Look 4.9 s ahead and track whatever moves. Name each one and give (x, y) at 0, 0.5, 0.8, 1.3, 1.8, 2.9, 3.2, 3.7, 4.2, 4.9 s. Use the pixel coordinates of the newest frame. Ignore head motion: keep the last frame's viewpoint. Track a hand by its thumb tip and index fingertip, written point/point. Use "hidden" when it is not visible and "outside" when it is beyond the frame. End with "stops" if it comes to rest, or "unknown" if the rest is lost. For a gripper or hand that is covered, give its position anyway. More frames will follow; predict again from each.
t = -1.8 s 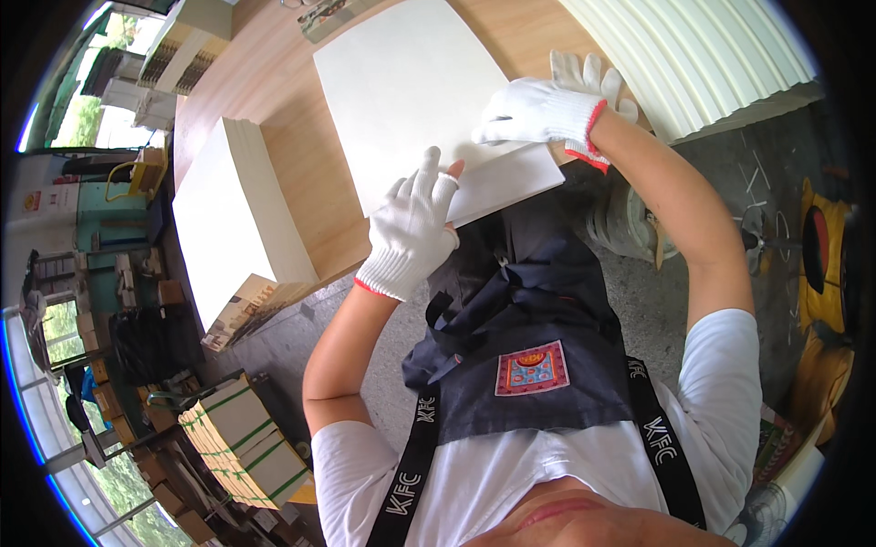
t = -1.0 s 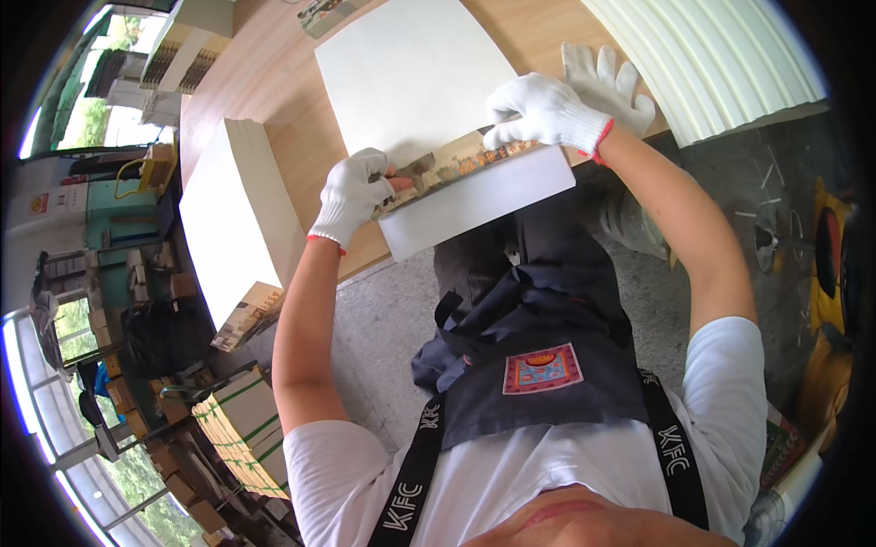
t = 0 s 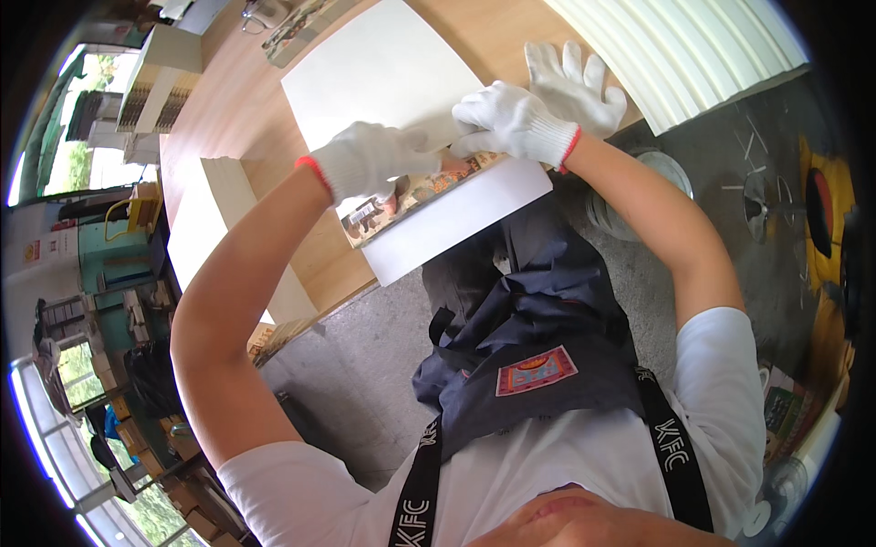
batch of white sheets with printed flap: (386, 107) (369, 101) (356, 98) (347, 97) (379, 92) (399, 106) (396, 106) (350, 121) (209, 294) (201, 297)
loose white glove with red cuff: (575, 90) (531, 125) (457, 183) (352, 262) (357, 243) (573, 86) stops
left hand: (388, 198)/(440, 168) (382, 196)/(452, 158) (413, 185)/(452, 138) (400, 176)/(469, 142) (392, 186)/(453, 152) (446, 240)/(441, 202) (362, 225)/(374, 211) (344, 202)/(357, 195) (233, 360)/(233, 344) (222, 351)/(232, 346)
right hand: (457, 147)/(477, 130) (541, 122)/(530, 101) (481, 188)/(469, 177) (361, 245)/(350, 237) (363, 261)/(364, 243) (511, 127)/(508, 73) (506, 128)/(537, 47) (421, 56)/(412, 76) (329, 106)/(315, 83) (242, 226)/(254, 201)

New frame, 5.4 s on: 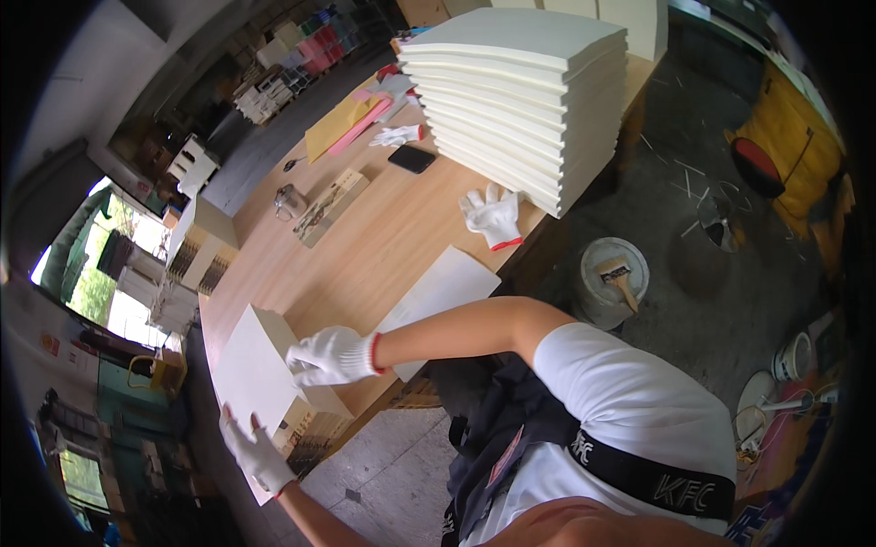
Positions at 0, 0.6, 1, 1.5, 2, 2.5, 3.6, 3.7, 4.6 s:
batch of white sheets with printed flap: (513, 34) (513, 34) (516, 40) (508, 32) (508, 29) (426, 130) (390, 277) stops
left hand: (249, 421)/(224, 405) (526, 95)/(526, 67) (507, 95)/(521, 79) (490, 46)/(487, 54) (488, 37)/(499, 36) (320, 186)/(341, 181) (394, 362)/(364, 355) (407, 371)/(376, 361) (410, 369)/(375, 354)
right hand: (297, 383)/(300, 363) (488, 303)/(487, 294) (507, 298)/(504, 292) (588, 90)/(576, 64) (647, 45)/(656, 39) (551, 154)/(519, 185) (468, 262)/(468, 235) (481, 279)/(473, 243) (485, 286)/(472, 246)

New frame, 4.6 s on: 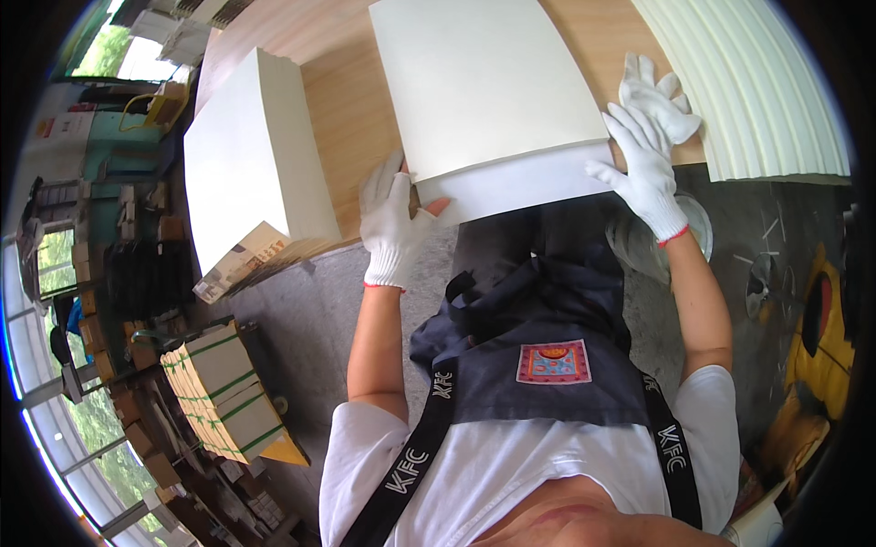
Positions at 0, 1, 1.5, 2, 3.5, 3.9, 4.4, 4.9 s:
batch of white sheets with printed flap: (482, 75) (485, 75) (489, 75) (490, 72) (470, 70) (482, 49) stops
loose white glove with red cuff: (654, 101) (654, 101) (654, 101) (654, 101) (654, 101) (654, 101) (589, 144) (450, 178)
left hand: (444, 201)/(410, 162) (442, 198)/(405, 161) (522, 211)/(517, 147) (512, 196)/(521, 146) (444, 141)/(454, 91) (450, 143)/(522, 129) (456, 139)/(529, 119) (457, 131)/(535, 117)
right hand: (592, 165)/(610, 113) (595, 161)/(610, 112) (588, 162)/(606, 111) (591, 150)/(609, 105) (552, 118)/(567, 115) (567, 107)/(573, 97) (600, 145)/(587, 131) (470, 180)/(467, 164)

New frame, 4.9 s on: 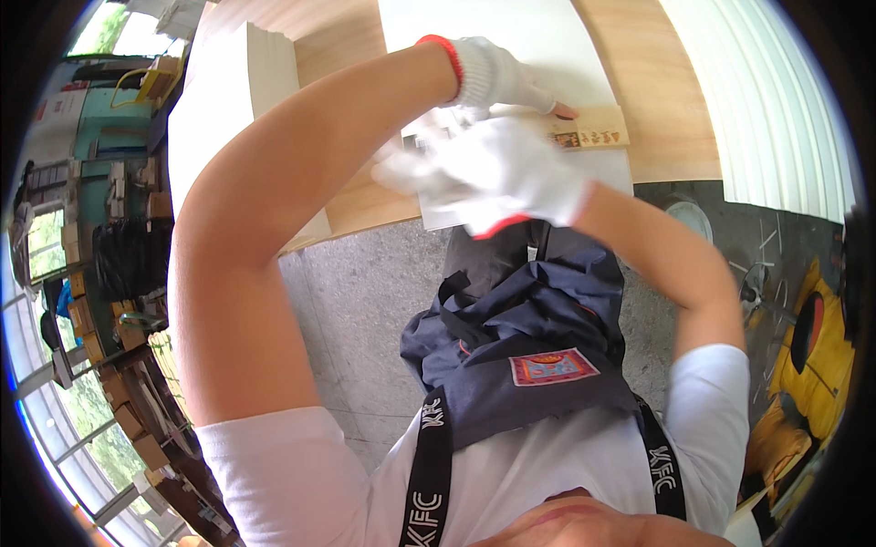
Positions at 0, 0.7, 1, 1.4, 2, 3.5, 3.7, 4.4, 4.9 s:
batch of white sheets with printed flap: (500, 27) (497, 27) (494, 31) (494, 45) (511, 27) (197, 175) (177, 169) (201, 163) (201, 163)
loose white glove with red cuff: (452, 175) (408, 198) (627, 149) (686, 117) stops
left hand: (462, 122)/(549, 113) (489, 127)/(553, 112) (517, 143)/(553, 108) (522, 178)/(536, 125) (412, 102)/(419, 92) (192, 258)/(186, 248) (186, 233)/(149, 220) unknown
right hand: (473, 178)/(471, 159) (424, 191)/(411, 154) (637, 145)/(635, 128) (610, 138)/(602, 96) (595, 49)/(596, 39) (255, 135)/(287, 112) (256, 145)/(285, 117) (571, 198)/(566, 182) (596, 223)/(587, 214)

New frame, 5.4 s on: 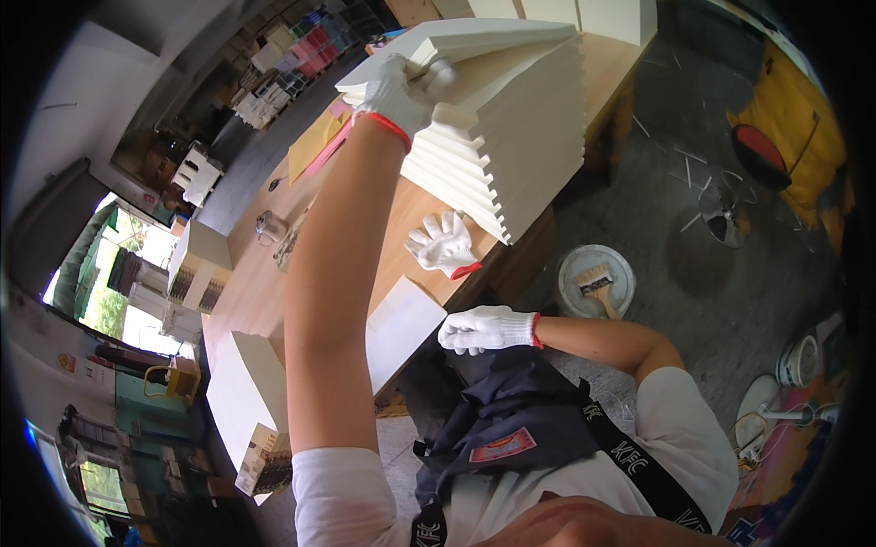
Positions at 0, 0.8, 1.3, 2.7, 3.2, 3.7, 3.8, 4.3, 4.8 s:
batch of white sheets with printed flap: (452, 48) (356, 298) (355, 310) stops
left hand: (403, 55)/(419, 57) (321, 349)/(323, 331) (337, 355)/(329, 352) (373, 391)/(344, 378) (372, 391)/(345, 380) (372, 390)/(340, 377) (380, 383)/(346, 364) (417, 358)/(394, 329) (419, 351)/(406, 334)
right hand: (448, 342)/(453, 344) (393, 262)/(411, 258) (397, 268)/(418, 255) (443, 313)/(431, 269) (443, 315)/(432, 269) (442, 310)/(428, 268) (438, 305)/(427, 267) (432, 290)/(424, 266) (433, 288)/(422, 268)

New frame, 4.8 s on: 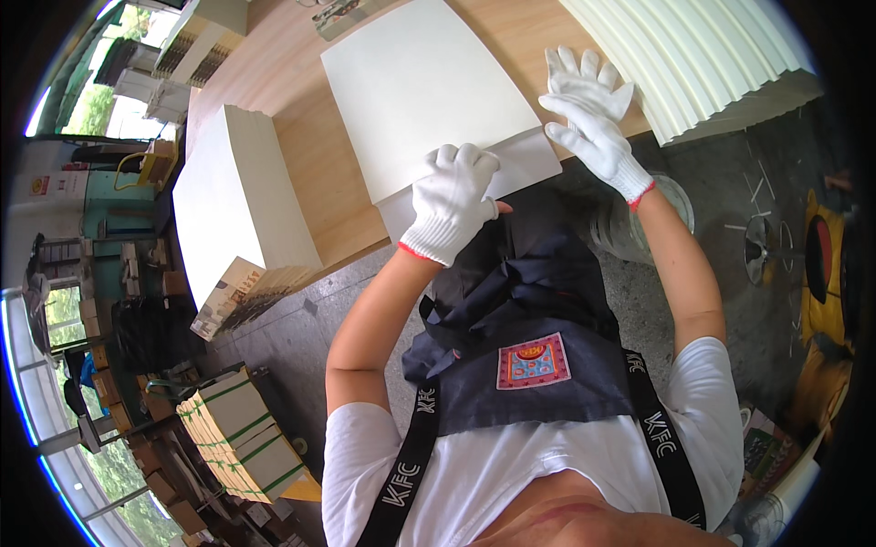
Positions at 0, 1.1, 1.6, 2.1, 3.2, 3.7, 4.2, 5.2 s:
batch of white sheets with printed flap: (424, 98) (421, 95) (417, 93) (421, 98) (422, 75) (431, 72) (421, 79) (423, 85)
loose white glove with red cuff: (589, 85) (589, 85) (589, 85) (589, 85) (484, 158) (392, 206) (460, 181) (573, 78)
left hand: (496, 196)/(491, 169) (415, 191)/(418, 182) (403, 173)/(388, 175) (407, 173)/(403, 130) (424, 160)/(467, 126) (454, 152)/(474, 124) (429, 149)/(468, 128) (383, 175)/(382, 167)
right hand: (554, 131)/(547, 100) (487, 127)/(522, 124) (495, 127)/(507, 124) (487, 126)/(504, 116) (485, 164)/(478, 154) (405, 187)/(404, 185) (469, 169)/(466, 162) (538, 115)/(527, 80)

